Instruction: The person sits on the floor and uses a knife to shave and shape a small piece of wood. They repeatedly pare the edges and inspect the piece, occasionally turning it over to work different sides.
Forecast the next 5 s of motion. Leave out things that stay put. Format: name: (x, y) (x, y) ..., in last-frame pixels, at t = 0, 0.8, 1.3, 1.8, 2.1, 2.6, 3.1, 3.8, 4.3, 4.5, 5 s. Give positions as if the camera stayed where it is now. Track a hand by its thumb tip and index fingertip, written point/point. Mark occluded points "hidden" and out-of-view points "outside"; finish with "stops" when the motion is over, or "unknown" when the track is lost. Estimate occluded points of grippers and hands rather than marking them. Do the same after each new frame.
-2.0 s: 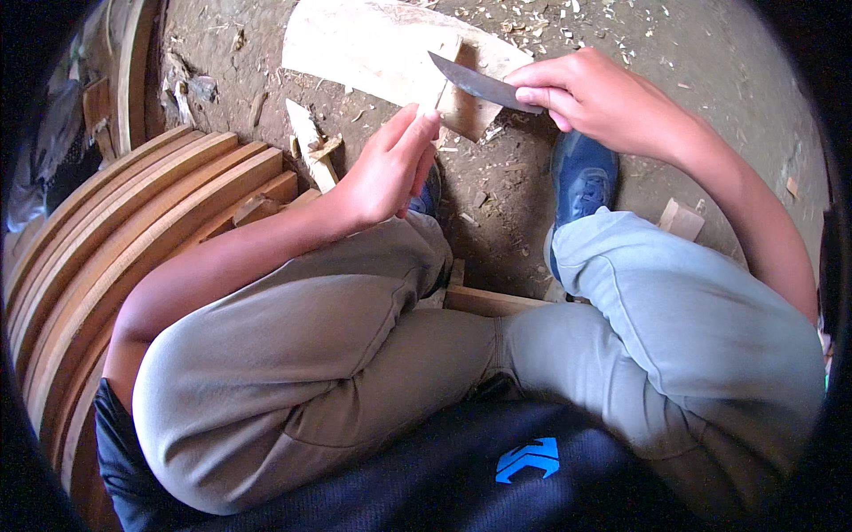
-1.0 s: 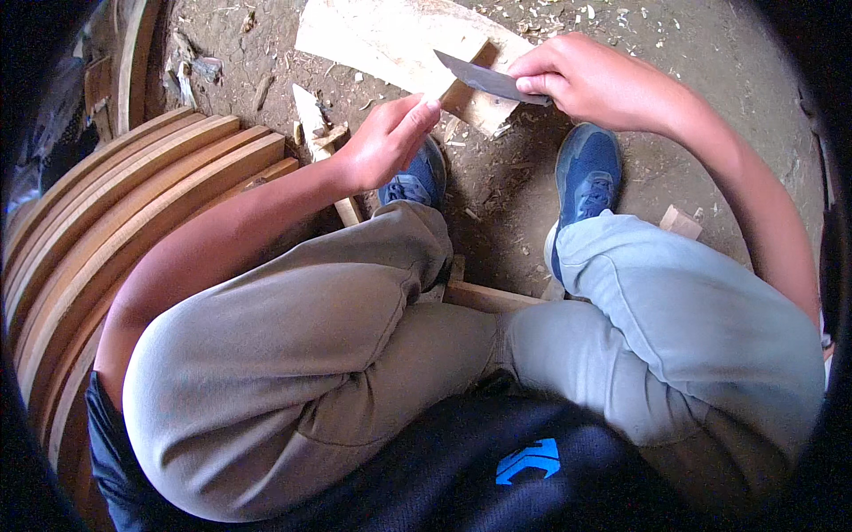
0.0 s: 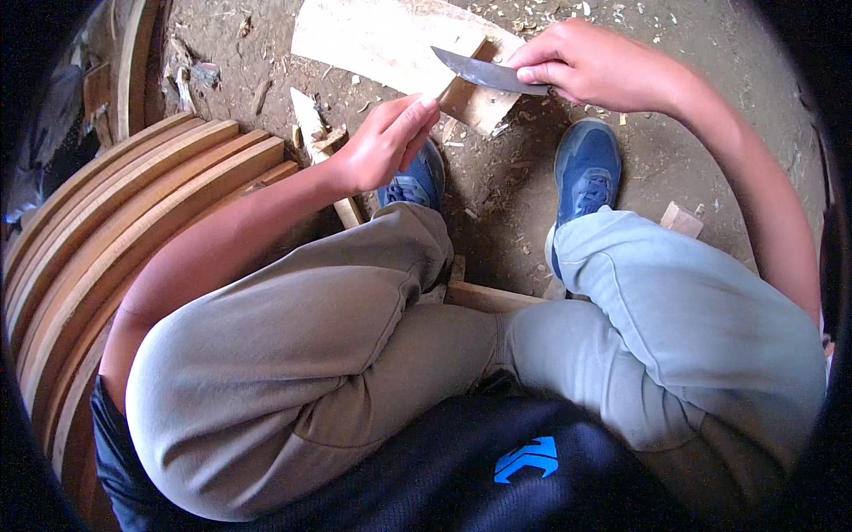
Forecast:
curved knife with wooden handle: (520, 81) (516, 82) (520, 89) (506, 83) (508, 74) (524, 80) (539, 72) (590, 17) (585, 30) (589, 33) (572, 32)
small carved wooden stick: (430, 97) (430, 98) (428, 97) (434, 98) (433, 110) (458, 114) (510, 121) (500, 87) (503, 113) (501, 113) (468, 69)
left hand: (430, 91)/(428, 134) (431, 95)/(423, 136) (428, 96)/(418, 137) (434, 95)/(428, 137) (436, 96)/(437, 140) (461, 84)/(466, 128) (515, 89)/(515, 124) (497, 81)/(504, 123) (517, 71)/(508, 139) (508, 75)/(507, 138) (469, 42)/(477, 95)
right hand: (522, 77)/(513, 74) (517, 75)/(504, 68) (517, 82)/(499, 72) (502, 75)/(492, 77) (539, 79)/(507, 59) (574, 110)/(537, 82) (596, 112)/(554, 74) (554, 22)/outside (548, 49)/outside (550, 50)/outside (539, 28)/(571, 6)

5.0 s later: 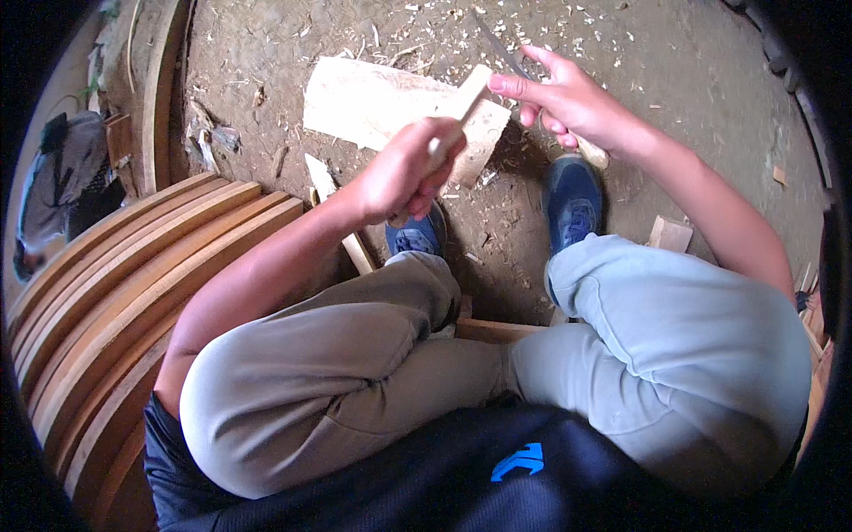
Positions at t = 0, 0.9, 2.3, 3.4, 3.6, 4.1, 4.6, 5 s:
curved knife with wooden handle: (530, 84) (443, 108) (456, 112) stops
small carved wooden stick: (446, 136) (407, 83) (437, 35) (502, 66) (497, 87) (498, 90) (499, 86) (515, 97)
left hand: (443, 113)/(457, 156) (400, 67)/(417, 78) (398, 35)/(401, 41) (424, 57)/(420, 4) (463, 106)/(468, 83) (446, 115)/(425, 92) (440, 101)/(411, 94) (458, 95)/(470, 122)
right hand: (496, 92)/(530, 57) (454, 92)/(429, 43) (502, 44)/(494, 26) (532, 82)/(547, 88) (525, 100)/(538, 103) (530, 103)/(539, 100) (519, 99)/(533, 92) (513, 107)/(517, 90)

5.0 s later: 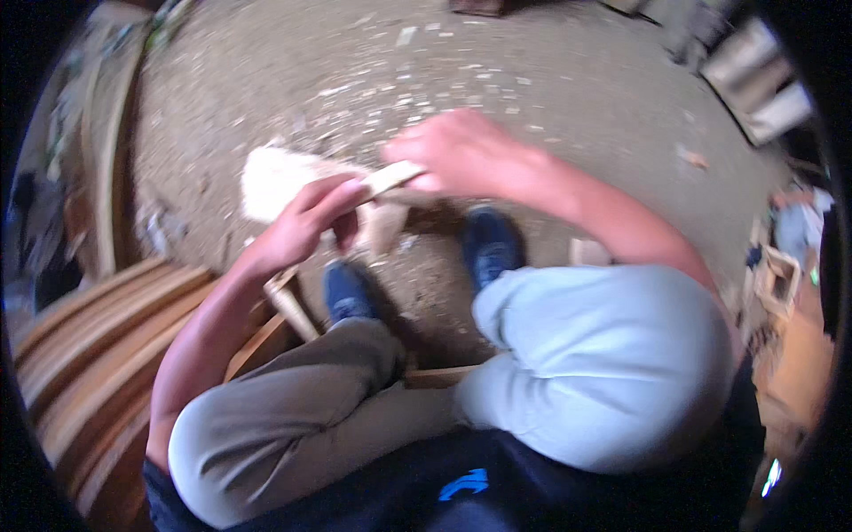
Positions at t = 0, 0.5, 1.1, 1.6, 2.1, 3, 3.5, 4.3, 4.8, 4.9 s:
curved knife with wooden handle: (360, 195) (360, 195) (360, 195) (360, 195) (360, 195) (390, 139) (405, 203) (418, 124) (346, 153) (331, 169)
small carved wooden stick: (405, 172) (388, 166) (373, 173) (357, 160) (298, 174) (245, 211) (233, 185) (313, 207) stops
left hand: (357, 181)/(373, 201) (341, 177)/(354, 196) (323, 182)/(329, 200) (309, 173)/(325, 178) (249, 134)/(283, 139) (262, 186)/(255, 178) (229, 163)/(222, 161) (325, 200)/(324, 183) (136, 137)/(146, 134) (146, 137)/(144, 129)
right hand: (404, 181)/(406, 165) (367, 206)/(374, 172) (366, 206)/(359, 175) (355, 177)/(357, 149) (363, 191)/(332, 139) (435, 144)/(423, 125) (421, 190)/(444, 204) (443, 131)/(454, 134) (386, 170)/(384, 151) (372, 180)/(369, 156)

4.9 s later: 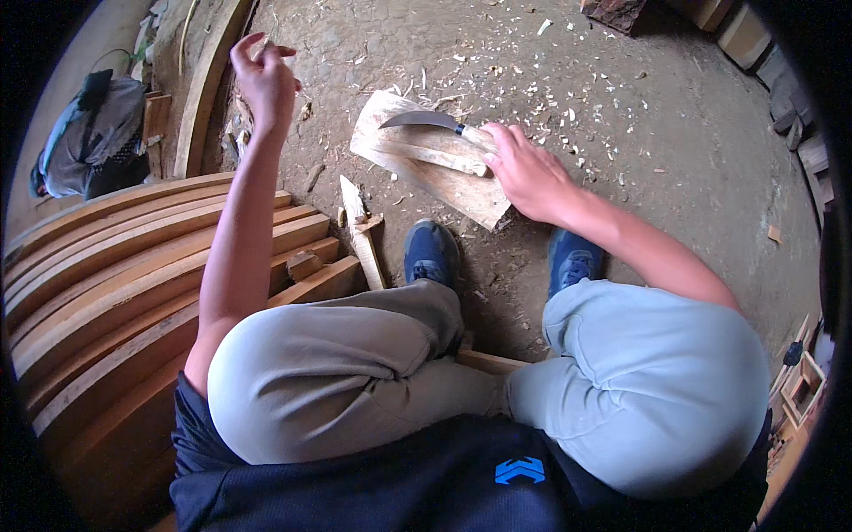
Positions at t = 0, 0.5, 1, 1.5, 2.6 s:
curved knife with wooden handle: (459, 129) (563, 107) (523, 250) (537, 221) (533, 213)
left hand: (273, 43)/(270, 35) (311, 48)/(308, 39) (270, 47)/(264, 40) (308, 42)/(304, 35) outside
right hand: (498, 152)/(500, 129) (581, 143)/(573, 122) (552, 276)/(537, 265) (569, 228)/(556, 214) (571, 293)/(579, 282)

